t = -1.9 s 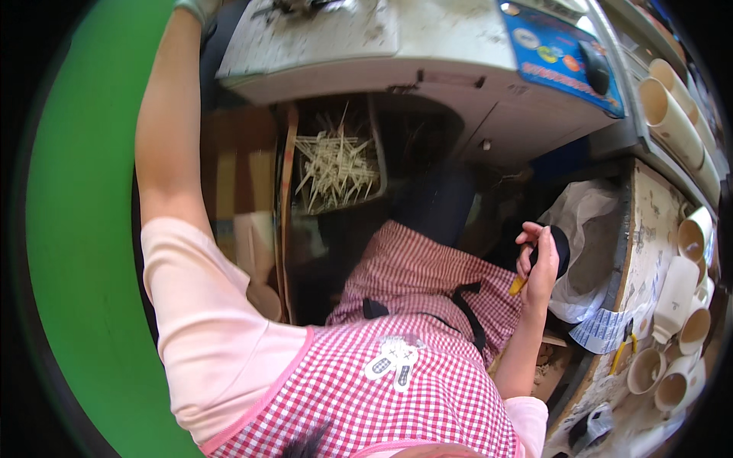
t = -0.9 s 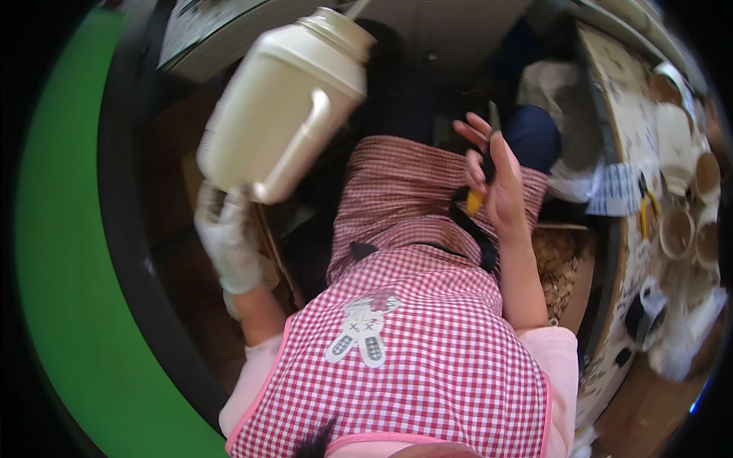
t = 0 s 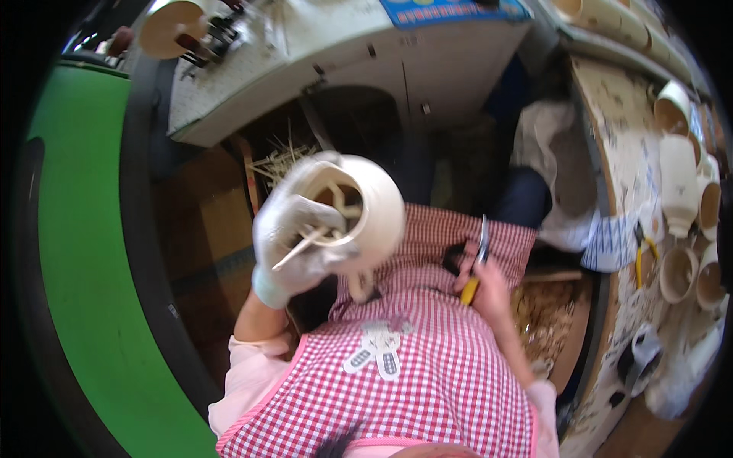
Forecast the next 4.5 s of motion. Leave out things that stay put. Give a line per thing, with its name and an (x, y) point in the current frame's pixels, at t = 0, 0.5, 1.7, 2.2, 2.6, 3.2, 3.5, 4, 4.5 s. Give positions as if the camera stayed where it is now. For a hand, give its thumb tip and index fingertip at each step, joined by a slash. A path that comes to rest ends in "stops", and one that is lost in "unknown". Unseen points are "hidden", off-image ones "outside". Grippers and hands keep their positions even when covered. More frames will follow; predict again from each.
yellow and black handled knife: (476, 266) (400, 232) (392, 280) (641, 164) (642, 180) stops
cream plastic thermos shell: (349, 215) (370, 239) (333, 231) (218, 174) (324, 185) (357, 181) (378, 218) (367, 228) (423, 176)
thin cream plastic sprue: (307, 239) (360, 267) hidden hidden hidden hidden hidden hidden hidden
translucent sealing ring: hidden hidden hidden hidden hidden (555, 140) (377, 224) hidden hidden
left hand: (374, 257)/(349, 214) (383, 276)/(374, 243) (354, 273)/(343, 245) (174, 181)/(153, 167) (290, 159)/(253, 134) (378, 213)/(314, 119) (405, 252)/(376, 167) (412, 272)/(399, 197) (356, 193)/(382, 173)
right hand: (479, 256)/(469, 244) (403, 244)/(426, 233) (364, 254)/(378, 291) (639, 161)/(649, 160) (558, 158)/(561, 159) (546, 146)/(545, 135) (402, 250)/(380, 231) (412, 273)/(410, 261) (511, 117)/(502, 132)

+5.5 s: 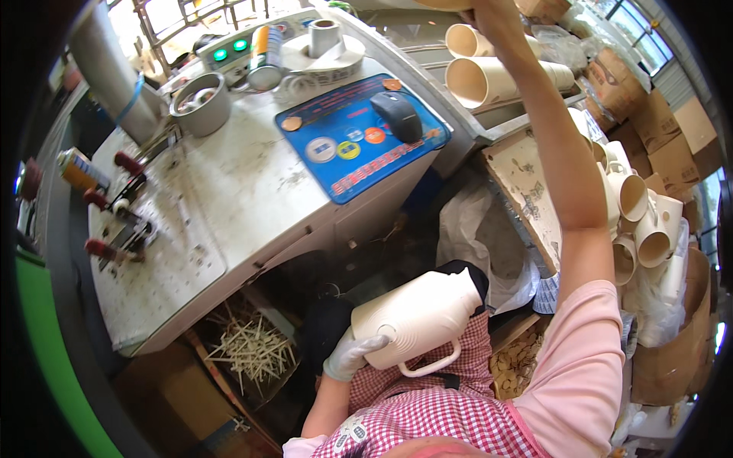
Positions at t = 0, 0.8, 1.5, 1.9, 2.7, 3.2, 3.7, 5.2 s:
cream plastic thermos shell: (415, 317) (416, 290) (404, 297) (398, 313) (428, 335) (411, 336) (409, 334) (417, 334)
cream plastic thermos shell: (447, 5) (448, 47) hidden hidden hidden hidden hidden hidden
small gold round badge: hidden hidden hidden hidden (443, 351) (429, 360) (429, 361) (405, 343)
left hand: (385, 338)/(391, 309) (390, 318)/(394, 302) (373, 324)/(363, 303) (369, 348)/(366, 327) (410, 365)/(413, 343) (422, 368)/(412, 350) (420, 366)/(410, 350) (395, 355)/(395, 335)
right hand: outside (442, 19)/(449, 22) (521, 183)/(514, 192) (516, 346)/(517, 342) (454, 355)/(455, 346) (435, 358)/(435, 353) (433, 360)/(435, 356) (550, 184)/(544, 182)

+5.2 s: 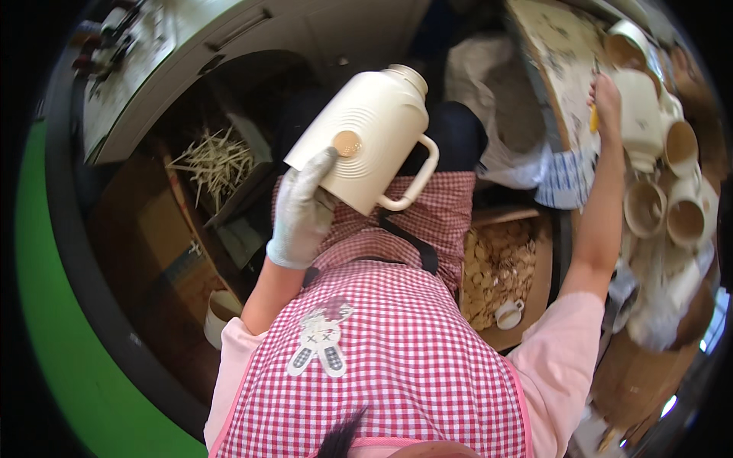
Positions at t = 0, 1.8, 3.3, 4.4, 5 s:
yellow and black handled knife: (594, 108) (420, 55) (466, 190) (358, 173) (390, 144)
cream plastic thermos shell: (364, 137) (322, 99) hidden hidden hidden
cream plastic thermos shell: hidden hidden (179, 299) (255, 249) (350, 194)
thin cream plastic sprue: hidden hidden hidden (259, 164) (309, 112)
small gold round badge: (347, 144) (281, 151) hidden hidden hidden
left hand: (326, 150)/(341, 137) (211, 159)/(223, 134) (92, 194)/(90, 179) (198, 307)/(186, 273) (320, 142)/(312, 121)
right hand: (588, 68)/(583, 66) (425, 27)/(422, 3) (493, 143)/(476, 135) (376, 153)/(357, 155) (378, 163)/(375, 145)

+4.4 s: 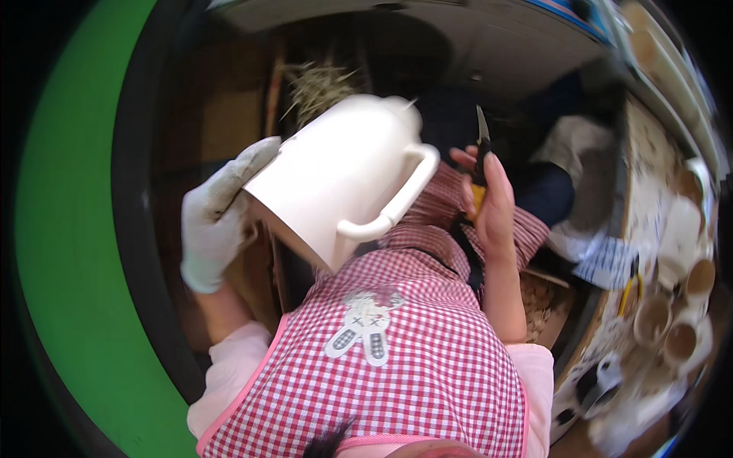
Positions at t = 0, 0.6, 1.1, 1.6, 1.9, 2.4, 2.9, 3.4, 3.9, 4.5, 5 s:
yellow and black handled knife: (481, 163) (514, 158) (547, 166) (501, 173) (486, 205) (465, 247) (552, 168) (617, 327) (615, 342) stops
cream plastic thermos shell: (341, 177) (449, 181) (456, 130) (447, 133) (424, 149) (402, 151) (275, 67) (252, 53) (291, 78) (352, 123) (366, 100)
thin cream plastic sprue: (410, 104) (457, 95) (447, 170) (462, 220) (443, 253) (429, 248) hidden hidden hidden hidden hidden
left hand: (255, 194)/(270, 153) (458, 123)/(452, 104) (459, 181)/(462, 141) (465, 206)/(472, 193) (450, 232)/(456, 221) (433, 221)/(434, 214) (303, 95)/(285, 84) (237, 45)/(208, 38) (213, 68)/(206, 59) (326, 113)/(318, 96) (372, 65)/(355, 40)
right hand: (495, 158)/(475, 152) (497, 165)/(498, 151) (554, 190)/(543, 172) (504, 199)/(514, 199) (461, 215)/(458, 231) (439, 218)/(443, 247) (550, 208)/(542, 208) (618, 323)/(621, 329) (565, 213)/(564, 208) (580, 193)/(578, 193) (566, 183)/(566, 181)

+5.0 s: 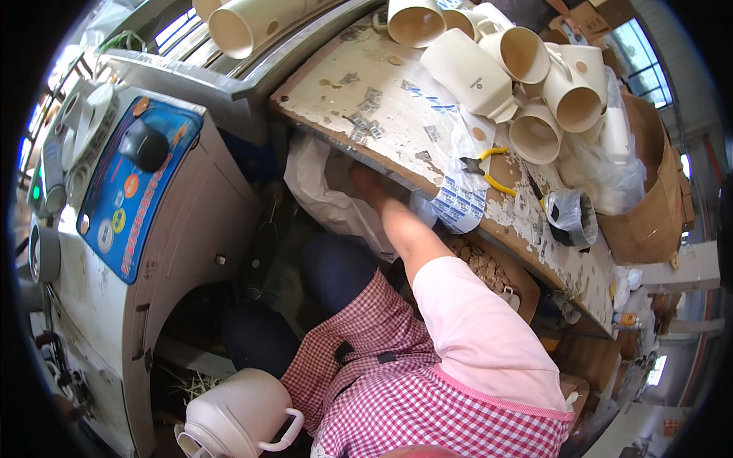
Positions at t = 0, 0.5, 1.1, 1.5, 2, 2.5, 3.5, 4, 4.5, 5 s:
cream plastic thermos shell: (237, 417) (249, 432) (279, 446) (269, 440) (273, 352) (303, 346) (281, 324) (301, 307) (288, 363) (302, 314)
translucent sealing ring: hidden (363, 235) (283, 447) hidden hidden hidden hidden hidden hidden hidden
left hand: (220, 440)/(188, 422) (267, 436)/(189, 445) (322, 422)/(241, 451) (333, 414)/(256, 432) (227, 419)/(216, 408) (290, 385)/(280, 338) (286, 379)/(287, 351) (295, 355)/(289, 323) (294, 375)/(286, 336) (297, 374)/(293, 333)
right hand: (355, 171)/(353, 168) (377, 225)/(368, 219) (314, 439)/(281, 445) (322, 421)/(302, 428) (330, 285)/(315, 281) (261, 236)/(257, 228) (429, 251)/(435, 259) (142, 287)/(147, 285) unknown

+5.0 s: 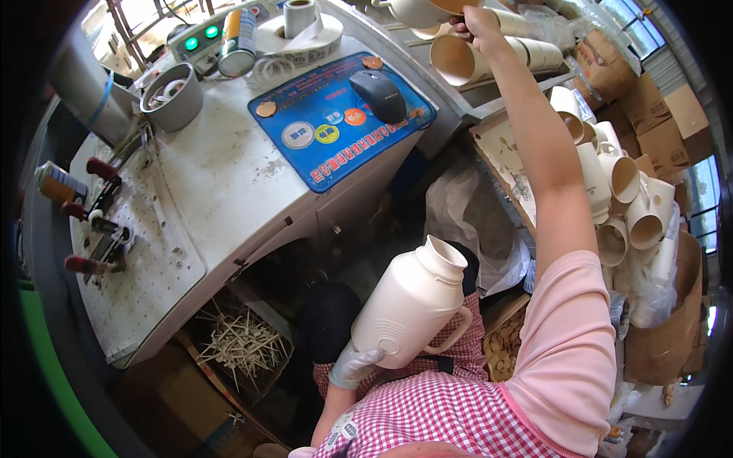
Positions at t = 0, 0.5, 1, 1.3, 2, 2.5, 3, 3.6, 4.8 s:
cream plastic thermos shell: (410, 305) (420, 296) (420, 304) (416, 304) (408, 323) (411, 323) (402, 318) (405, 321) (402, 309)
small gold round badge: hidden hidden hidden hidden hidden (436, 347) (422, 353) (420, 351) (391, 326)
left hand: (381, 353)/(386, 319) (395, 345)/(398, 321) (401, 353)/(401, 328) (389, 346)/(383, 322) (386, 356)/(386, 338) (404, 359)/(401, 336) (404, 360)/(402, 341) (409, 359)/(405, 343) (400, 328)/(386, 311)
right hand: (457, 7)/(447, 11) (447, 7)/(448, 17) (402, 11)/(409, 5) (448, 101)/(454, 84) (495, 331)/(497, 327) (455, 342)/(444, 335) (428, 355)/(428, 343) (425, 348)/(427, 348) (529, 252)/(530, 246)

